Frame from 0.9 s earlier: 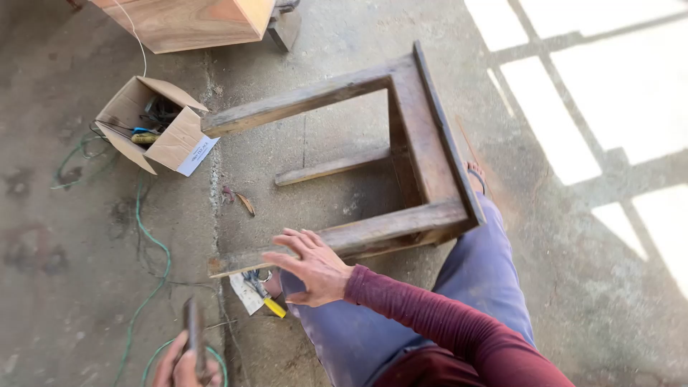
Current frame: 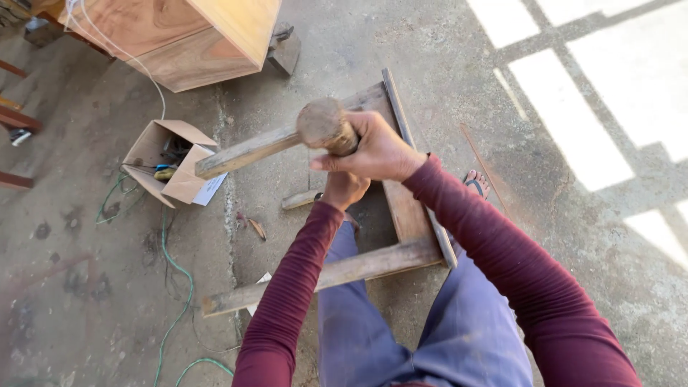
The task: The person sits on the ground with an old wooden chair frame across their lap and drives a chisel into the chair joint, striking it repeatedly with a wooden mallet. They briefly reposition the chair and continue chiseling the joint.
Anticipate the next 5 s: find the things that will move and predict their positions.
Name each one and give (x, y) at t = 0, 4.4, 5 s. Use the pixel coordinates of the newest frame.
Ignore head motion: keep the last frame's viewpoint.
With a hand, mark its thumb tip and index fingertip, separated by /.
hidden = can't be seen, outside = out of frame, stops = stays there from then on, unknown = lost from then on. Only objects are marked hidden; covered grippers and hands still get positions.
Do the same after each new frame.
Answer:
chisel with thick wooden handle: (333, 131) (382, 134) (392, 155)
left hand: (370, 162)/(358, 131) (395, 155)/(389, 146) (400, 178)/(394, 171)
right hand: (319, 166)/(316, 137) (351, 134)/(355, 132) (351, 166)/(365, 167)

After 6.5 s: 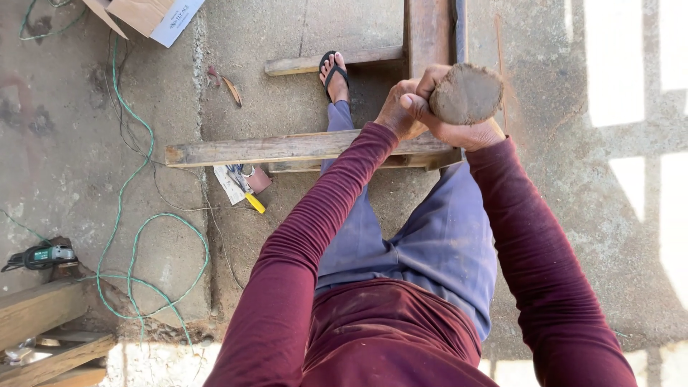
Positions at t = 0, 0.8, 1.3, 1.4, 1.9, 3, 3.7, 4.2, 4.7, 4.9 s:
chisel with thick wooden handle: (460, 97) (427, 27) outside outside outside outside outside (484, 2) outside outside
left hand: (441, 108)/(434, 100) (428, 50)/(428, 40) outside outside outside outside outside (441, 1)/(435, 0) (442, 17)/(439, 7) (440, 10)/(443, 6)
right hand: (403, 103)/(425, 103) (389, 33)/(407, 28) outside outside outside outside outside outside outside outside

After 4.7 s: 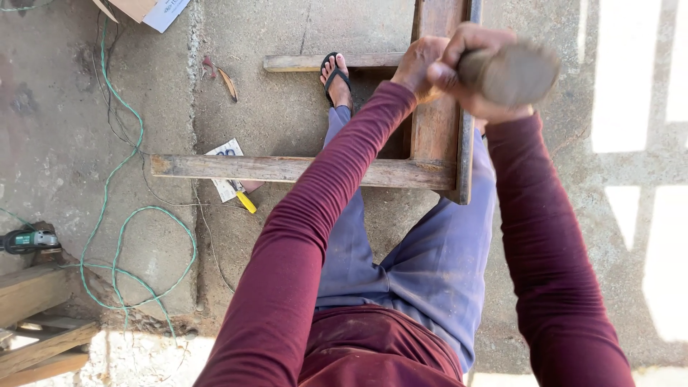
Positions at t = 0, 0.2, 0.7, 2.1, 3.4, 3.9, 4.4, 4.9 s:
chisel with thick wooden handle: (499, 72) (527, 32) (515, 52) (505, 141) outside outside (526, 51) (515, 80)
left hand: (454, 70)/(452, 60) (452, 62)/(456, 59) (449, 69)/(449, 66) (467, 121)/(460, 115) outside outside (479, 48)/(474, 41) (480, 60)/(475, 54)
right hand: (431, 66)/(455, 69) (447, 47)/(469, 49) (437, 64)/(463, 70) (439, 145)/(461, 144) outside outside (452, 55)/(465, 58) (445, 82)/(460, 83)

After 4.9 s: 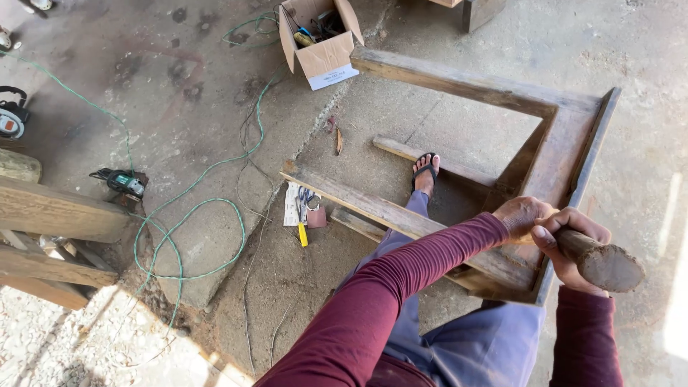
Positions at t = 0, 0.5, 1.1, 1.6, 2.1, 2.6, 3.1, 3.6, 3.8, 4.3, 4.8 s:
chisel with thick wooden handle: (591, 258) (562, 272) (543, 239) (550, 128) (567, 107) (565, 112) (550, 168) (540, 196) (532, 212) (505, 262) (520, 241)
left hand: (557, 229)/(553, 223) (532, 249)/(526, 244) (519, 235)/(523, 223) (540, 155)/(550, 140) (542, 144)/(550, 135) (553, 147)/(560, 129) (555, 145)/(548, 139) (548, 175)/(539, 177) (540, 196)/(530, 189) (514, 233)/(516, 226) (502, 242)/(510, 227)
right hand: (534, 232)/(546, 238) (517, 243)/(538, 250) (513, 219)/(530, 226) (539, 118)/(546, 117) (544, 104)/(555, 93) (547, 108)/(555, 100) (542, 127)/(564, 132) (533, 160)/(555, 166) (528, 179)/(552, 185) (501, 229)/(526, 232) (510, 222)/(527, 227)

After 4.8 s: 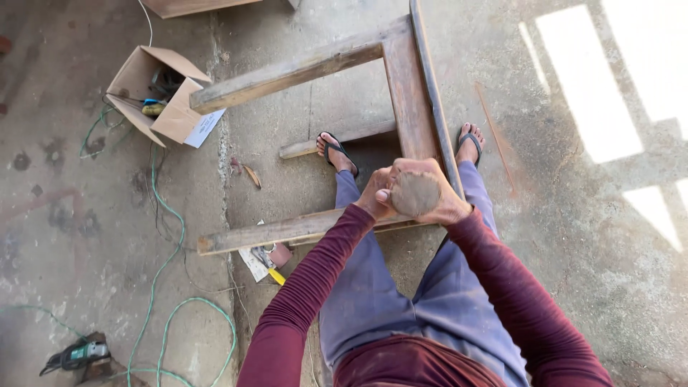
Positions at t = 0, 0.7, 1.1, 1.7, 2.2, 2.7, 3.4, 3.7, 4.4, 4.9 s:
chisel with thick wooden handle: (413, 192) (387, 43) (386, 47) (394, 60) (408, 86) (421, 139) (425, 189) (409, 216) (348, 146) (351, 58)
left hand: (411, 193)/(409, 177) (389, 82)/(386, 57) (392, 78)/(381, 51) (395, 83)/(392, 68) (405, 109)/(397, 91) (413, 152)/(402, 142) (417, 187)/(411, 177) (413, 198)/(410, 189) (387, 142)/(392, 134) (375, 72)/(371, 58)
right hand: (379, 198)/(397, 190) (353, 70)/(356, 40) (353, 59)/(360, 50) (352, 65)/(359, 61) (359, 103)/(374, 93) (368, 151)/(388, 144) (382, 196)/(402, 190) (377, 223)/(398, 211) (411, 163)/(419, 137) (384, 61)/(389, 25)

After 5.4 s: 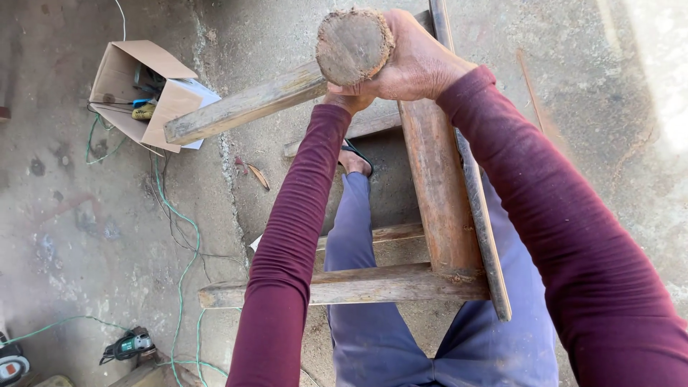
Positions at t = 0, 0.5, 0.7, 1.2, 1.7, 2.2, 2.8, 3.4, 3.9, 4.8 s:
chisel with thick wooden handle: (354, 54) (365, 40) (373, 27) (383, 34) (386, 39) (397, 70) (378, 52) (376, 67) (399, 84) (390, 60)
left hand: (383, 75)/(383, 48) (399, 78)/(400, 52) (401, 79)/(402, 56) (403, 66)/(401, 54) (409, 75)/(405, 60) (416, 106)/(419, 78) (403, 84)/(399, 71) (409, 103)/(409, 75) (393, 123)/(403, 107) (395, 81)/(391, 69)
right hand: (338, 95)/(329, 51) (331, 82)/(330, 27) (332, 65)/(340, 38) (340, 44)/(353, 41) (347, 49)/(353, 42) (356, 108)/(364, 58) (341, 62)/(348, 58) (348, 90)/(354, 73) (353, 126)/(364, 99) (343, 73)/(356, 71)

